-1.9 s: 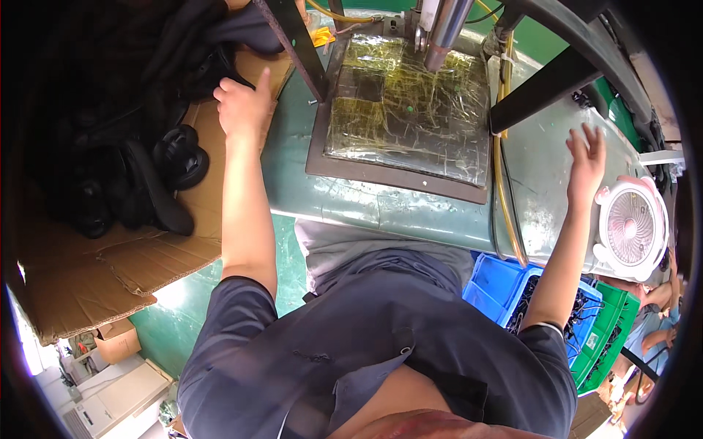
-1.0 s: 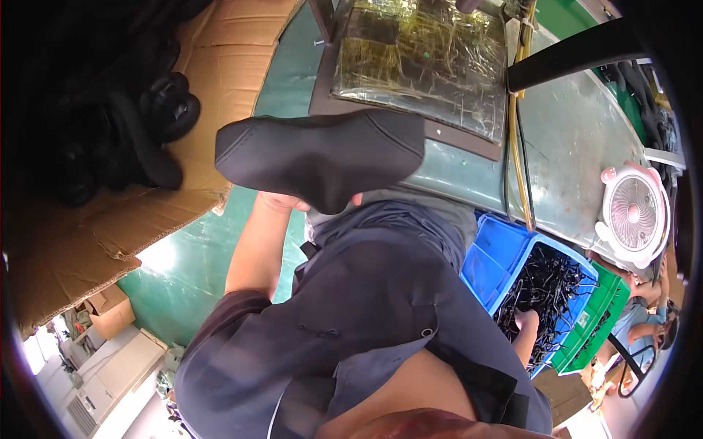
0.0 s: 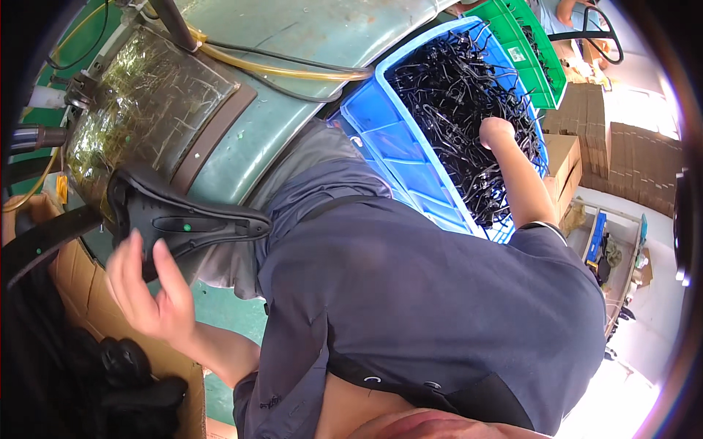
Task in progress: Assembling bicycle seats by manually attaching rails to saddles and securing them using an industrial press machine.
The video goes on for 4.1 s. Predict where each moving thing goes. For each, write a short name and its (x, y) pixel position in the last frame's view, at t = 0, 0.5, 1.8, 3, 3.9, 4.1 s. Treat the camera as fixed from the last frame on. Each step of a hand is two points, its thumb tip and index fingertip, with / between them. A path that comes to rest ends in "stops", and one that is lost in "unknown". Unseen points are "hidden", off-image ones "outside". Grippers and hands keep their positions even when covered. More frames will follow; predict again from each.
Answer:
black bicycle saddle: (174, 222) (183, 219) (206, 196) (166, 185) (156, 177) (137, 151)
black metal saddle rail: hidden (525, 97) (224, 187) (159, 175) (153, 172) (131, 140)
left hand: (155, 239)/(137, 225) (152, 206)/(129, 170) (142, 218)/(141, 203) (174, 207)/(152, 211) (191, 204)/(153, 210) (163, 179)/(155, 192)
right hand: (490, 141)/(488, 138) (528, 111)/(533, 115) (231, 207)/(188, 185) (197, 174)/(139, 186) (186, 176)/(167, 137) (170, 156)/(159, 122)

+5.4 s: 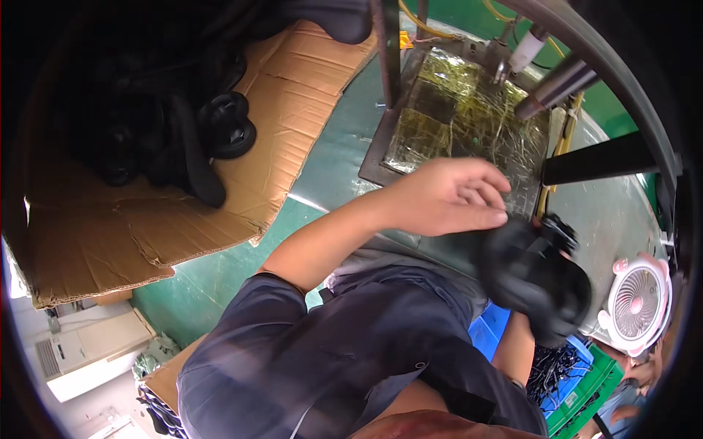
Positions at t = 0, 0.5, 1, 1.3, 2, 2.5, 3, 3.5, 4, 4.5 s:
black bicycle saddle: (327, 15) (327, 15) (327, 15) (327, 15) (334, 120) (289, 136) (316, 163) (441, 231) (467, 240) (478, 240)
black metal saddle rail: hidden hidden hidden hidden hidden (591, 255) (585, 246) (533, 273) (454, 258) (446, 248)
left hand: (483, 217)/(489, 184) (257, 221)/(245, 197) (247, 250)/(234, 236) (323, 95)/(279, 74) (290, 150)/(291, 114) (293, 138)/(296, 135) (262, 176)/(255, 156) (376, 184)/(370, 149) (405, 173)/(416, 165) (408, 173)/(420, 170)
right hand: (535, 234)/(549, 219) (607, 200)/(615, 193) (561, 351)/(572, 356) (507, 388)/(513, 393) (563, 398)/(554, 406) (587, 288)/(589, 283) (576, 247)/(592, 238) (514, 277)/(540, 238) (439, 264)/(453, 226) (433, 257)/(438, 221)

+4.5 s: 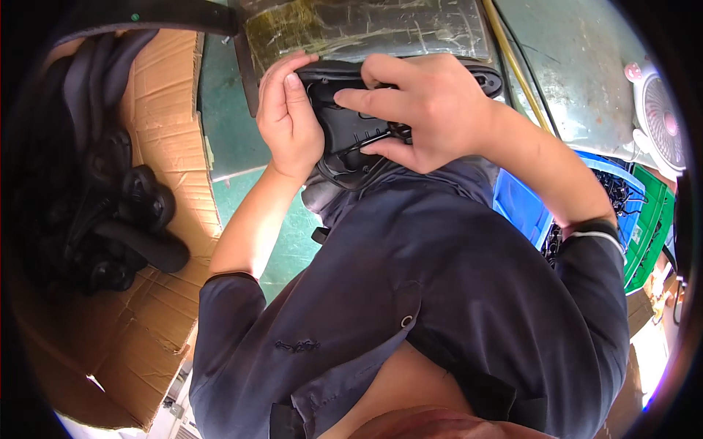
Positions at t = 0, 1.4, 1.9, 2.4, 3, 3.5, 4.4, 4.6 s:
black bicycle saddle: (357, 115) outside hidden hidden hidden hidden hidden hidden
black metal saddle rail: (387, 130) outside hidden hidden hidden hidden hidden hidden
black bicycle saddle: hidden hidden hidden hidden (131, 173) (133, 151) (283, 124) (290, 108)
black metal saddle rail: hidden hidden hidden hidden hidden (634, 204) (586, 66) (582, 76)
left hand: (291, 77)/(306, 62) (316, 10)/outside (241, 74)/(243, 62) (154, 159)/(132, 172) (158, 174)/(150, 186) (131, 191)/(121, 173) (190, 191)/(206, 140) (194, 183)/(214, 120)
right hand: (381, 147)/(350, 105) outside (548, 21)/(559, 16) (629, 123)/(640, 120) (602, 225)/(602, 225) (642, 218)/(635, 232) (604, 91)/(609, 76) (590, 87)/(574, 52)

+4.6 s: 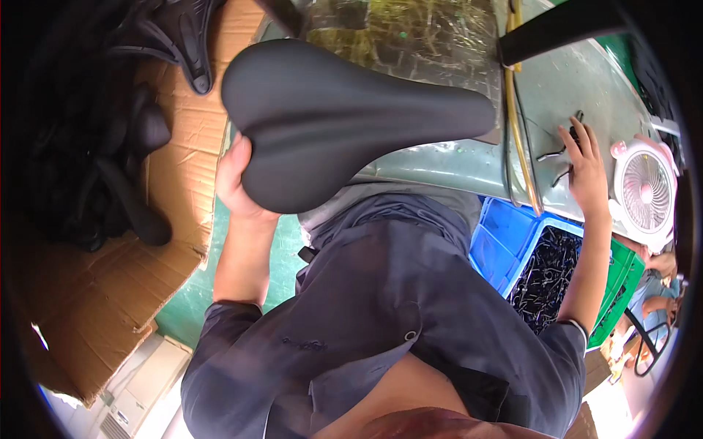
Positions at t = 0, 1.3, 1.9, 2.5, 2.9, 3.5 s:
black bicycle saddle: (335, 119) (394, 144) (394, 143) (385, 145) (408, 121) (400, 110)
black metal saddle rail: (571, 148) (434, 162) (431, 168) (417, 156) (410, 82) (396, 73)
left hand: (220, 157)/(261, 104) (332, 85)/(344, 70) (330, 85)/(344, 75) (335, 88)/(349, 78) (369, 127)/(351, 103) (353, 80)/(358, 78)
right hand: (577, 158)/(570, 127) (426, 171)/(412, 123) (422, 177)/(409, 126) (416, 166)/(385, 130) (447, 115)/(405, 89) (424, 81)/(435, 85)

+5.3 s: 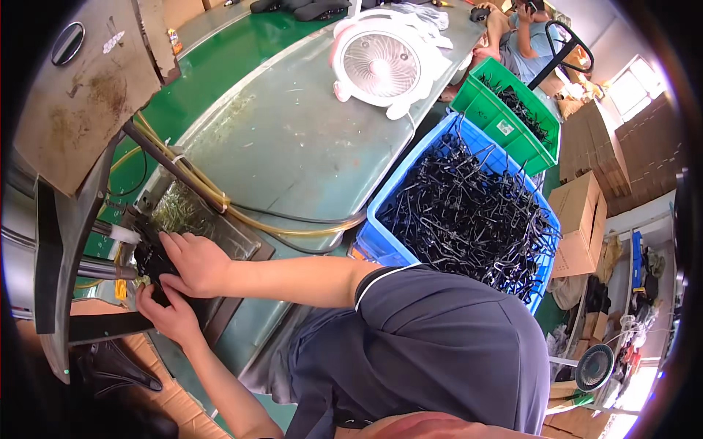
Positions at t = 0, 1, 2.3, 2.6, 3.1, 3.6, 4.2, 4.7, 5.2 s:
black bicycle saddle: (156, 257) (259, 131) hidden hidden hidden hidden hidden hidden hidden
black bicycle saddle: hidden hidden (146, 373) (165, 377) (178, 369) (187, 352) (183, 355) (184, 351) (227, 312)
black metal saddle rail: hidden hidden hidden hidden hidden hidden (457, 203) (394, 141) (322, 171)
left hand: (160, 284)/(150, 285) (171, 345)/(171, 332) (187, 390)/(177, 366) (215, 412)/(198, 368) (217, 419)/(217, 366) (226, 365)/(222, 355) (160, 354)/(145, 346) (164, 357)/(152, 354) (202, 316)/(182, 316)
right hand: (168, 279)/(166, 237) (260, 176)/(276, 153) (439, 190)/(443, 188) (457, 199)/(459, 187) (459, 205)/(463, 197) (460, 211)/(461, 200) (455, 214)/(453, 201) (397, 160)/(396, 146) (334, 180)/(305, 157)

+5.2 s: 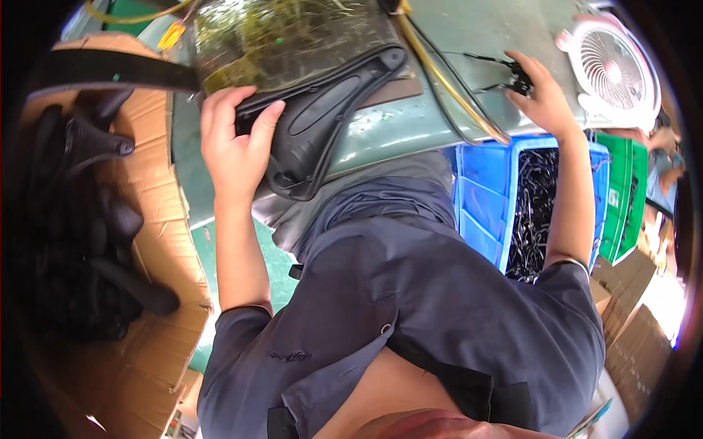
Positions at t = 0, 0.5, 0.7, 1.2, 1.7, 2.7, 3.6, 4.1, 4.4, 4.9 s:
black bicycle saddle: (313, 121) (312, 129) (311, 136) (310, 146) (311, 144) (268, 32) (497, 29) hidden hidden hidden
black metal saddle rail: (512, 77) (380, 133) (360, 139) (342, 147) (343, 143) (258, 2) hidden hidden hidden hidden
black bicycle saddle: (93, 145) (93, 145) (93, 145) (93, 145) (93, 145) (93, 145) (93, 145) (89, 143) (84, 143) (89, 174)
left hand: (273, 107)/(246, 93) (240, 116)/(245, 101) (228, 122)/(241, 103) (236, 120)/(249, 103) (247, 119)/(257, 103) (264, 44)/(250, 52) (243, 102)/(264, 68) (123, 150)/(115, 157) (113, 118)/(115, 154) (112, 194)/(118, 179)
right hand: (513, 93)/(509, 52) (368, 151)/(352, 103) (349, 155)/(330, 113) (341, 164)/(309, 130) (339, 160)/(305, 130) (274, 30)/(298, 8) (427, 59)/(449, 27) (496, 25)/(513, 6) (590, 168)/(601, 171) (558, 138)/(571, 141)

